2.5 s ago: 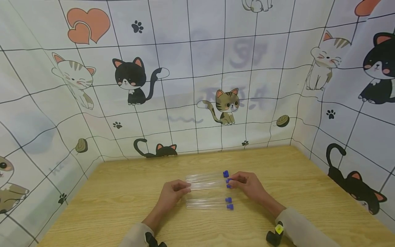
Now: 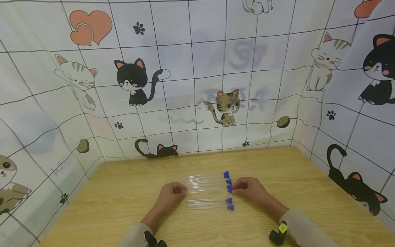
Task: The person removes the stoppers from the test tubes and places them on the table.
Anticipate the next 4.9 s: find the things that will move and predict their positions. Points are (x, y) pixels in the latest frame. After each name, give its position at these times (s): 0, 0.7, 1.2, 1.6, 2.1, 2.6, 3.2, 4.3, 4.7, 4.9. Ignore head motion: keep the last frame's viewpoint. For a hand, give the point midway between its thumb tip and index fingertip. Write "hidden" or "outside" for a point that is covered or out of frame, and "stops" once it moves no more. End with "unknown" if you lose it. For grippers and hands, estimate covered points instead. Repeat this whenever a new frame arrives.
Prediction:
clear test tube: (207, 202) (207, 202) (207, 202) (207, 202) (207, 202) (207, 201) (207, 197) (208, 191) stops
blue stopper: (229, 200) (229, 200) (229, 200) (229, 200) (229, 200) (230, 200) (229, 199) (231, 188) stops
left hand: (188, 192) (189, 189) (192, 193) (192, 196) (191, 200) (193, 202) (191, 196) (192, 192) stops
right hand: (235, 191) (236, 186) (233, 193) (234, 197) (233, 199) (232, 200) (231, 201) (232, 189) stops

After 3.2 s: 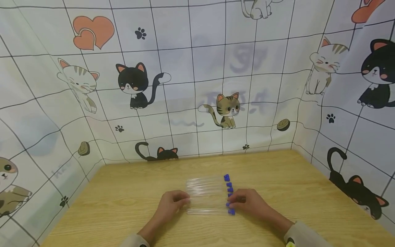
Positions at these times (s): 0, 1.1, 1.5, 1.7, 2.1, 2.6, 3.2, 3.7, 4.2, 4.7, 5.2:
clear test tube: (207, 200) (208, 194) stops
blue stopper: (229, 202) (231, 191) (231, 192) (231, 191) (231, 189) (231, 189) (231, 192) (230, 193) (231, 192) stops
right hand: (231, 204) (232, 192) (232, 192) (233, 191) (234, 190) (234, 190) (234, 193) (234, 195) (235, 192) stops

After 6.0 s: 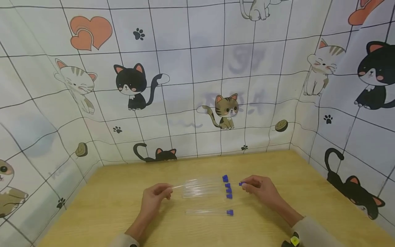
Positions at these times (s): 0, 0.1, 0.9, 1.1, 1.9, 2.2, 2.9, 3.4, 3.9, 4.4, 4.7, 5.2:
clear test tube: (195, 188) (194, 187) (199, 196) (201, 197) (202, 201) stops
blue stopper: (237, 185) (238, 185) (235, 192) (233, 196) (232, 202) stops

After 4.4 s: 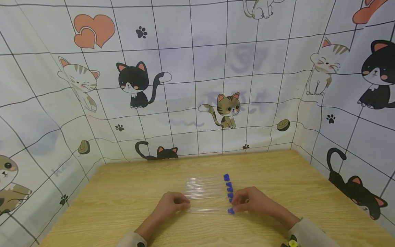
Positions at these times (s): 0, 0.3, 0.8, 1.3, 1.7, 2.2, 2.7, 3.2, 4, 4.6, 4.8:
clear test tube: (207, 211) (208, 212) (209, 210) (209, 205) (209, 200) stops
blue stopper: (231, 211) (231, 212) (231, 211) (230, 204) (230, 197) (231, 198) (231, 194) stops
right hand: (236, 208) (236, 210) (236, 213) (234, 206) (232, 198) stops

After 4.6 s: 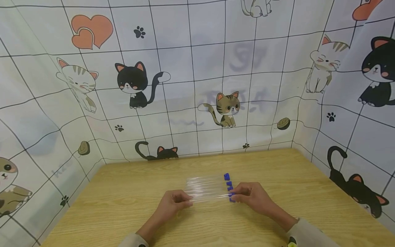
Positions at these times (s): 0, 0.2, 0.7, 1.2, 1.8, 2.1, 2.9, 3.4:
clear test tube: (210, 197) (210, 197) (211, 197) (209, 200) (209, 197) (187, 183) (204, 204) hidden
blue stopper: (232, 195) (232, 194) (232, 195) (232, 199) (233, 196) (247, 184) (234, 205) hidden
left hand: (194, 202) (194, 202) (194, 202) (192, 201) (192, 197) (176, 188) (190, 204) unknown
right hand: (234, 197) (234, 196) (235, 198) (234, 201) (237, 199) (250, 190) (238, 206) unknown

